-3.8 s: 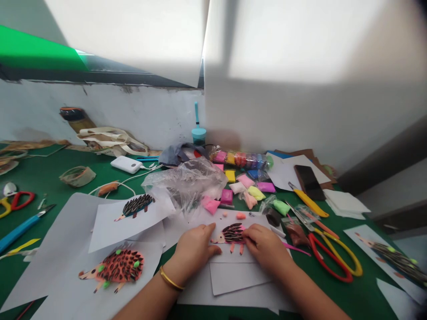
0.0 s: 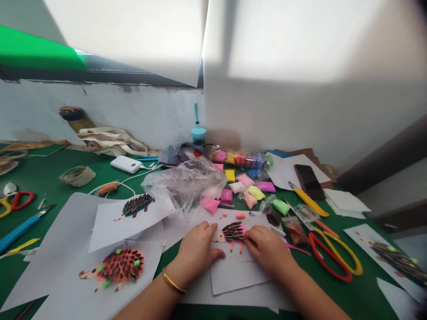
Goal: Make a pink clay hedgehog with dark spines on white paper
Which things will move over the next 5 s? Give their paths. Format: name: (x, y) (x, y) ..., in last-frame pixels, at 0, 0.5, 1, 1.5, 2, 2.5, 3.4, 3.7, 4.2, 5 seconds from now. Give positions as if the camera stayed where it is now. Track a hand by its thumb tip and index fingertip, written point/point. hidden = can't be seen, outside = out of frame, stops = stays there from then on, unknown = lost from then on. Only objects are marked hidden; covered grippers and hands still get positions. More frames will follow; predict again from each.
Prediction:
dark sunflower seed: hidden hidden hidden hidden (238, 239) (246, 224) (242, 225) (242, 225) (242, 226) hidden
left hand: (223, 253)/(218, 228) (224, 244)/(219, 224) (235, 243)/(239, 233) (231, 258)/(243, 237) (237, 248)/(242, 238) (224, 253)/(217, 226) stops
right hand: (248, 238)/(245, 242) (250, 235)/(249, 240) (235, 252)/(230, 244) (237, 247)/(229, 239) (244, 243)/(238, 242) (252, 224)/(249, 227) (248, 226)/(243, 226) (247, 225)/(242, 226) (247, 226)/(242, 227) (247, 226)/(237, 221)

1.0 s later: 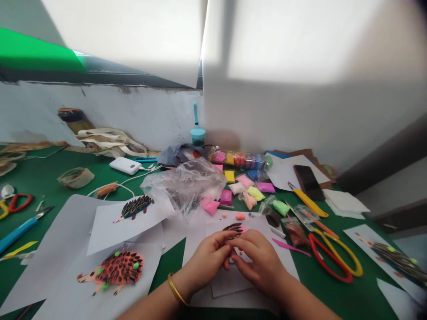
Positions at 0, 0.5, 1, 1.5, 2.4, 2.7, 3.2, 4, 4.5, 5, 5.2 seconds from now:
white paper card with pink clay hedgehog: (231, 227) (231, 227) (231, 227) (232, 239) stops
dark sunflower seed: hidden hidden (238, 240) (246, 225) (242, 226) (242, 226) (242, 227) hidden hidden hidden hidden
left hand: (235, 245)/(239, 235) (231, 260)/(243, 239) (237, 250)/(242, 239) (224, 255)/(217, 227) stops
right hand: (235, 254)/(229, 246) (237, 249)/(228, 241) (244, 244)/(238, 244) (251, 226)/(249, 229) (247, 227)/(243, 228) (247, 227)/(242, 227) (247, 227)/(242, 228) (247, 227)/(237, 223) stops

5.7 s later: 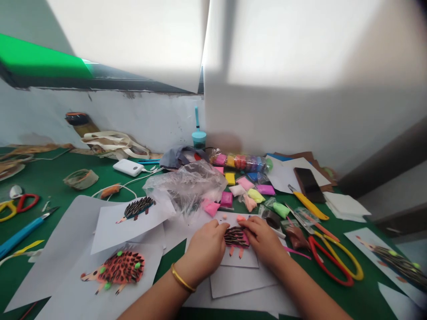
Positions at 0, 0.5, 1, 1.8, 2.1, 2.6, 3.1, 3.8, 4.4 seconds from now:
left hand: (220, 237)/(229, 227) (222, 233)/(234, 227) (223, 232)/(234, 228) (223, 232)/(234, 229) (223, 233)/(233, 228) (223, 233)/(233, 229) (222, 233)/(233, 227) (217, 210)/(235, 214) (234, 258)/(234, 220)
right hand: (247, 230)/(237, 224) (245, 230)/(237, 226) (246, 231)/(237, 227) (245, 231)/(237, 228) (247, 230)/(238, 223) (247, 231)/(240, 229) (247, 231)/(239, 229) (240, 238)/(233, 233) (255, 225)/(253, 226)

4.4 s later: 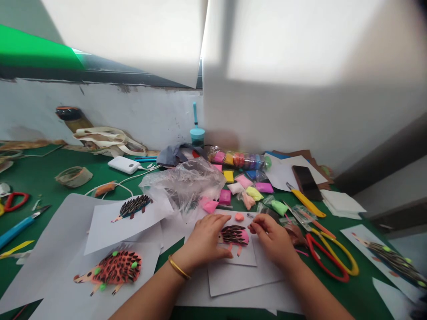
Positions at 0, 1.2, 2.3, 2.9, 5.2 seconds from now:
left hand: (233, 256)/(233, 218) (231, 260)/(233, 218) (230, 260)/(232, 219) (230, 260)/(232, 219) (182, 178)/(179, 177)
right hand: (254, 224)/(252, 224) (248, 230)/(248, 234) (248, 231)/(246, 234) (250, 225)/(248, 229) (250, 226)/(247, 229)

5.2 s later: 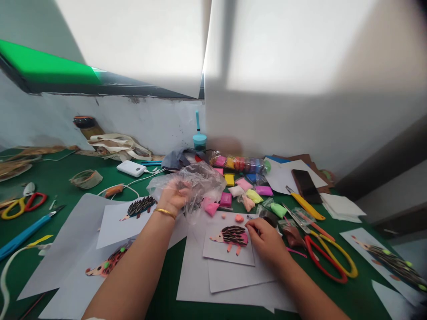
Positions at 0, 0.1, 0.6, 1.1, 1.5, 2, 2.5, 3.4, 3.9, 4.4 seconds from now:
handful of dark sunflower seeds: (180, 186) (179, 189) (167, 202) (180, 211) (190, 218) (203, 227) stops
dark sunflower seed: hidden hidden hidden (240, 243) (249, 237) (245, 232) stops
left hand: (185, 180)/(182, 180) (183, 183)/(179, 183) (168, 192)/(165, 196) (243, 243)/(236, 258) (229, 222)/(228, 236) (208, 207)/(209, 217) stops
right hand: (249, 226)/(246, 229) (249, 226)/(246, 230) (249, 226)/(246, 229) (242, 247)/(240, 248) (250, 234)/(252, 237) (251, 234)/(247, 235) (249, 235)/(246, 237) stops

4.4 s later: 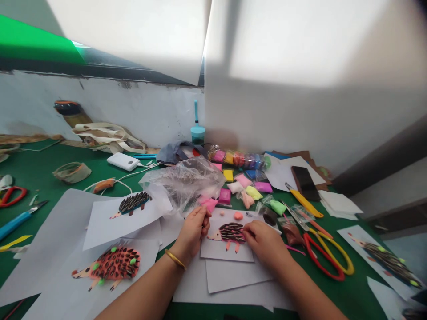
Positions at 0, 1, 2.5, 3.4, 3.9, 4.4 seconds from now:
handful of dark sunflower seeds: (202, 226) (214, 240) (203, 226) (204, 226) (217, 243) hidden
dark sunflower seed: hidden (246, 225) (241, 233) (240, 233) hidden hidden
left hand: (208, 205)/(209, 216) (223, 232)/(230, 224) (210, 216)/(213, 211) (210, 217)/(213, 212) (227, 231)/(234, 224) (240, 243)/(248, 235)
right hand: (247, 231)/(245, 236) (252, 227)/(250, 231) (247, 235)/(242, 236) (247, 235)/(240, 235) (242, 238)/(236, 232) (236, 246)/(237, 252)

